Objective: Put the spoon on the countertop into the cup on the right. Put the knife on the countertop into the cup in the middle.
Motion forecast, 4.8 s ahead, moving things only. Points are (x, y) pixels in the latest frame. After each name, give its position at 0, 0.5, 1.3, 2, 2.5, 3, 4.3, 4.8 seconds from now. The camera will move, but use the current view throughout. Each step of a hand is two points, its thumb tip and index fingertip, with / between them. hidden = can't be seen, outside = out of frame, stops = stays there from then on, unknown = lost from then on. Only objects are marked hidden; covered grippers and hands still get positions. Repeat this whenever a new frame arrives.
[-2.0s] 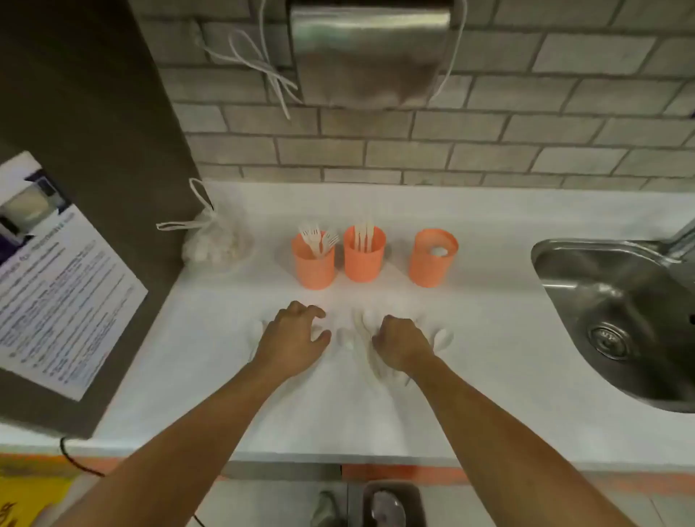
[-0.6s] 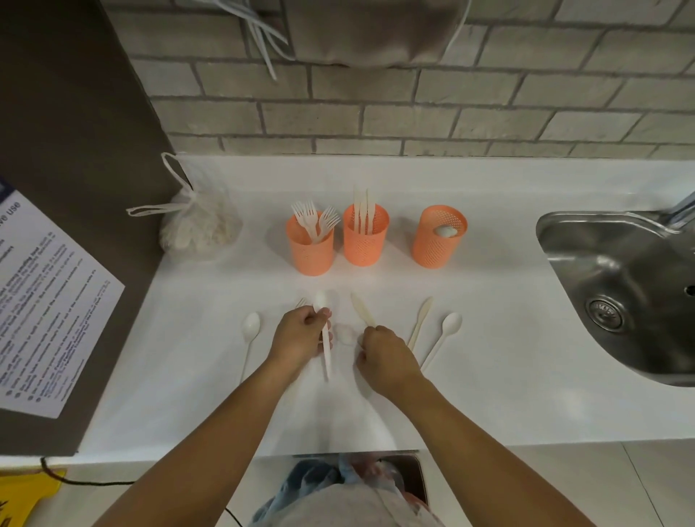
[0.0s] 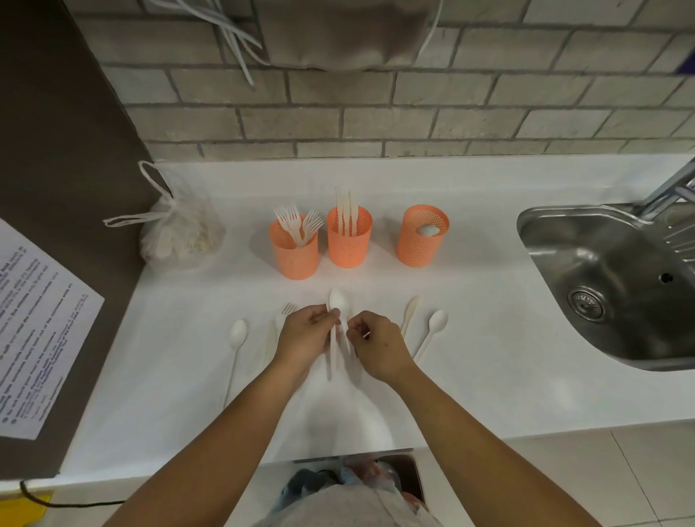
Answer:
white plastic spoon: (331, 335) (333, 332) (341, 318) (356, 272) (402, 234) (457, 167) (417, 218) hidden
white plastic spoon: (347, 337) (347, 336) (348, 320) (359, 274) (405, 234) (458, 167) (419, 219) hidden
white plastic spoon: (427, 339) (427, 339) (406, 298) (367, 269) (410, 229) (460, 163) (421, 222) hidden
cream plastic knife: (406, 323) (406, 323) (406, 323) (406, 323) (406, 323) (406, 323) (405, 340) (387, 353)
left hand: (336, 311)/(341, 322) (338, 311)/(345, 318) (350, 300)/(354, 305) (368, 252)/(375, 252) (408, 232)/(415, 229) (413, 212)/(406, 190) (366, 349)/(365, 334) (376, 365)/(371, 347)
right hand: (354, 328)/(350, 333) (435, 315)/(439, 298) (418, 263)/(407, 262) (377, 235)/(376, 226) (422, 202)/(414, 201) (486, 139)/(475, 139) (407, 320)/(412, 304) (396, 333)/(394, 311)

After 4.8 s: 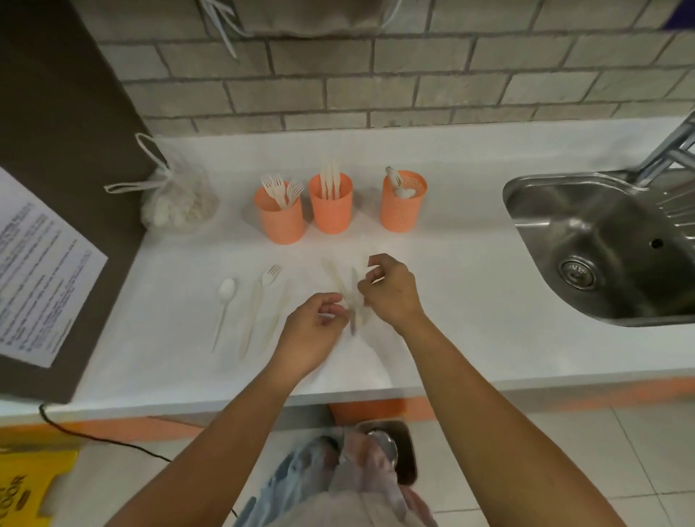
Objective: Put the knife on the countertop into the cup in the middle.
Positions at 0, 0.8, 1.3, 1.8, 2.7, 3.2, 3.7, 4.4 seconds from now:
cream plastic knife: (355, 299) (248, 258) (259, 253) (273, 249) (263, 253) (269, 249) (256, 246) (244, 240)
cream plastic knife: (342, 288) (335, 277) (306, 257) (275, 243) (262, 250) (267, 246) (254, 243) (242, 236)
cream plastic knife: hidden hidden (287, 279) (287, 279) (311, 268) (278, 241) (259, 244) (244, 237)
cream plastic knife: (276, 316) (276, 316) (276, 316) (276, 316) (276, 316) (276, 316) (276, 316) (307, 314)
left hand: (345, 310)/(343, 296) (242, 273)/(244, 268) (253, 268)/(254, 265) (269, 261)/(272, 259) (260, 268)/(265, 259) (264, 264)/(269, 253) (254, 262)/(258, 249) (243, 256)/(242, 238)
right hand: (367, 285)/(367, 265) (339, 273)/(345, 272) (313, 266)/(310, 263) (282, 245)/(285, 248) (316, 273)/(314, 242) (288, 245)/(283, 247) (278, 244)/(280, 246) (300, 287)/(303, 281)

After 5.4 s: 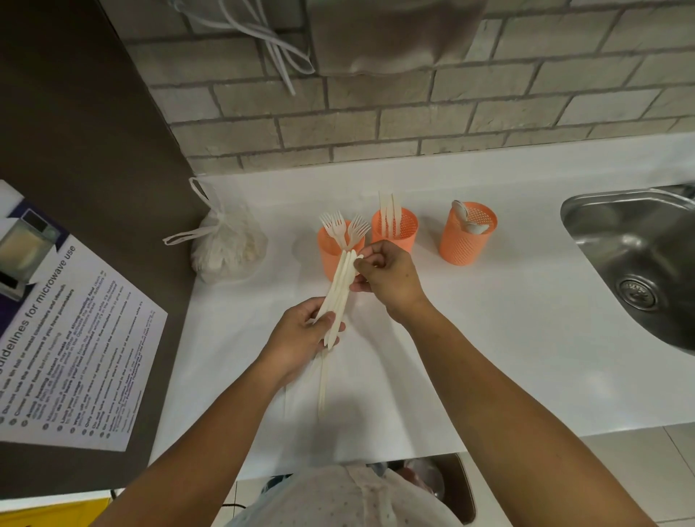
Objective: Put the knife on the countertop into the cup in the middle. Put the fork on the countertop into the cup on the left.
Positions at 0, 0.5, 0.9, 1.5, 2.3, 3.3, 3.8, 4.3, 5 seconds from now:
white plastic spoon: (287, 388) (287, 388) (287, 388) (287, 388) (287, 388) (287, 388) (287, 388) (287, 388) (295, 348)
cream plastic knife: (333, 296) (312, 294) (315, 293) (327, 290) (351, 287) (422, 173) (391, 214) hidden hidden
cream plastic knife: (337, 297) (314, 295) (317, 294) (330, 291) (353, 288) (423, 174) (393, 214) hidden hidden
cream plastic knife: (339, 298) (316, 295) (319, 294) (332, 292) (355, 289) (425, 175) (395, 214) hidden hidden
cream plastic knife: (344, 298) (318, 296) (321, 295) (334, 293) (356, 290) (428, 176) (396, 215) hidden hidden
cream plastic knife: (324, 376) (324, 376) (349, 364) (349, 290) (359, 291) (418, 159) (387, 213) hidden hidden
white plastic fork: (323, 352) (323, 352) (323, 352) (323, 352) (323, 352) (323, 352) (323, 352) (323, 352) (340, 329)
left hand: (332, 315)/(340, 306) (308, 307)/(316, 308) (309, 306)/(316, 308) (320, 303)/(330, 295) (347, 298)/(361, 302) (362, 244)/(368, 230) (331, 276)/(339, 269) (290, 319)/(288, 308) (287, 323)/(298, 310)
right hand: (360, 265)/(362, 261) (357, 296)/(355, 307) (336, 358)/(341, 351) (360, 280)/(357, 283) (363, 253)/(364, 253) (429, 147)/(422, 159) (397, 199)/(408, 177) (335, 302)/(334, 285) (346, 312)/(346, 294)

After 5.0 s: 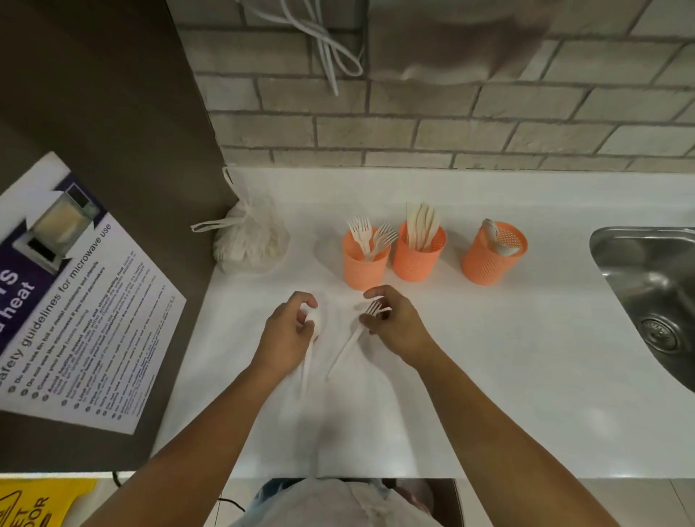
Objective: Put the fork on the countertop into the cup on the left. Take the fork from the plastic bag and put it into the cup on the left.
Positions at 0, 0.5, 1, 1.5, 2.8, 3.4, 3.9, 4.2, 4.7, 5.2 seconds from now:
white plastic spoon: (308, 350) (334, 346) (363, 324) (424, 278) (531, 218) (495, 226) (495, 226) hidden hidden hidden
white plastic fork: (354, 336) (354, 303) (352, 294) (368, 242) (384, 237) hidden hidden hidden hidden hidden
clear plastic bag of cutlery: (250, 239) (250, 239) (250, 239) (250, 239) (250, 239) (255, 231) (259, 263) (274, 334) (322, 366) (361, 349)
left hand: (304, 323)/(317, 312) (361, 315)/(363, 316) (353, 284)/(369, 286) (371, 231)/(377, 234) (398, 241)/(404, 223) (254, 242)/(246, 211) (282, 279)/(265, 277) (290, 363)/(269, 363) (303, 391)/(312, 369) (359, 354)/(357, 354)
right hand: (364, 320)/(366, 301) (357, 291)/(367, 284) (361, 308)/(358, 296) (420, 259)/(413, 244) (545, 206)/(539, 195) (343, 264)/(331, 251) (348, 322)/(336, 313) (334, 323)/(318, 307) (346, 358)/(334, 333) (390, 362)/(383, 341)

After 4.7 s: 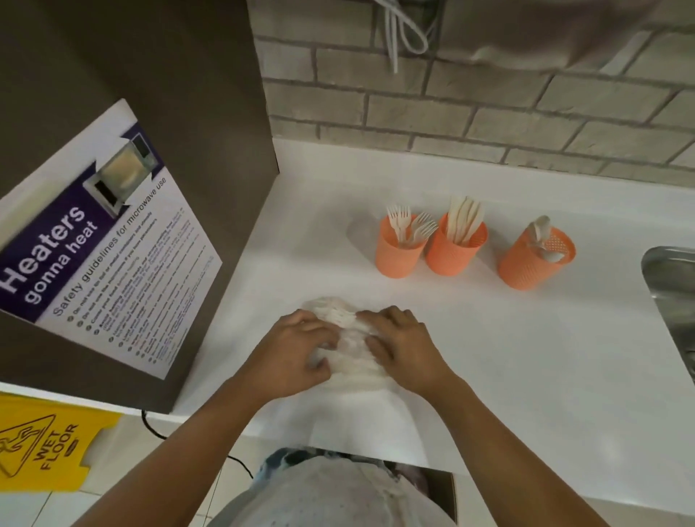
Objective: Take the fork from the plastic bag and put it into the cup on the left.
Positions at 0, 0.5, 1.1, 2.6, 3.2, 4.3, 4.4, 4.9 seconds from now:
clear plastic bag of cutlery: (343, 346) (385, 335) (397, 330) (409, 322) (384, 320) (389, 328) stops
left hand: (325, 366)/(335, 346) (383, 339)/(381, 338) (388, 311)/(392, 289) (354, 245)/(346, 247) (352, 236)/(364, 232) (394, 332)/(437, 252) (394, 344)/(429, 258) (385, 351)/(402, 266)
right hand: (370, 340)/(360, 315) (414, 351)/(409, 329) (423, 320)/(425, 304) (512, 273)/(487, 299) (425, 357)/(430, 369) (412, 325)/(398, 326) (413, 323)/(402, 321) (414, 342)/(428, 306)

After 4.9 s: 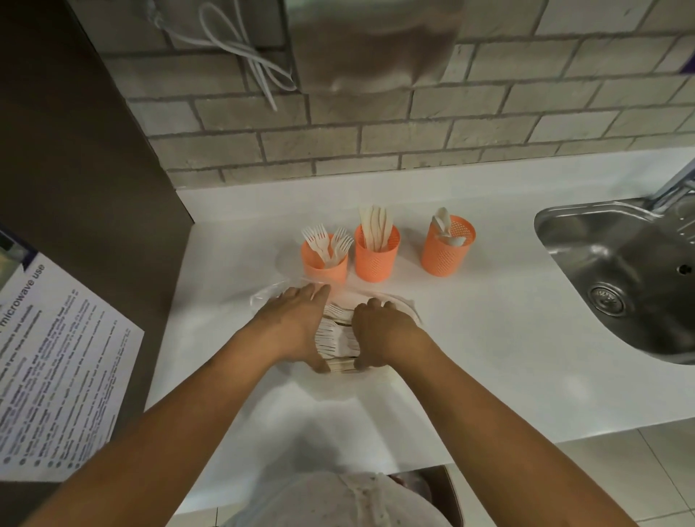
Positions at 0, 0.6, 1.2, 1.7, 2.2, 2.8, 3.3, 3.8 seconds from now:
bunch of white plastic forks: (345, 339) (342, 320) (356, 290) (347, 284) (345, 265) (373, 254) (387, 249) (418, 244)
pair of cream plastic knives: hidden hidden hidden hidden hidden (349, 267) (367, 266) (364, 230)
left hand: (329, 372)/(328, 285) (314, 342)/(305, 309) (322, 320)/(320, 277) (343, 235)/(339, 259) (341, 229)/(321, 219) (340, 239)/(340, 230) (370, 240)/(366, 233) (351, 198)/(348, 196)
right hand: (356, 354)/(363, 316) (357, 330)/(366, 321) (365, 306)/(358, 303) (321, 301)/(333, 295) (334, 267)/(334, 283) (362, 255)/(346, 270) (377, 251)/(361, 248) (405, 242)/(399, 250)

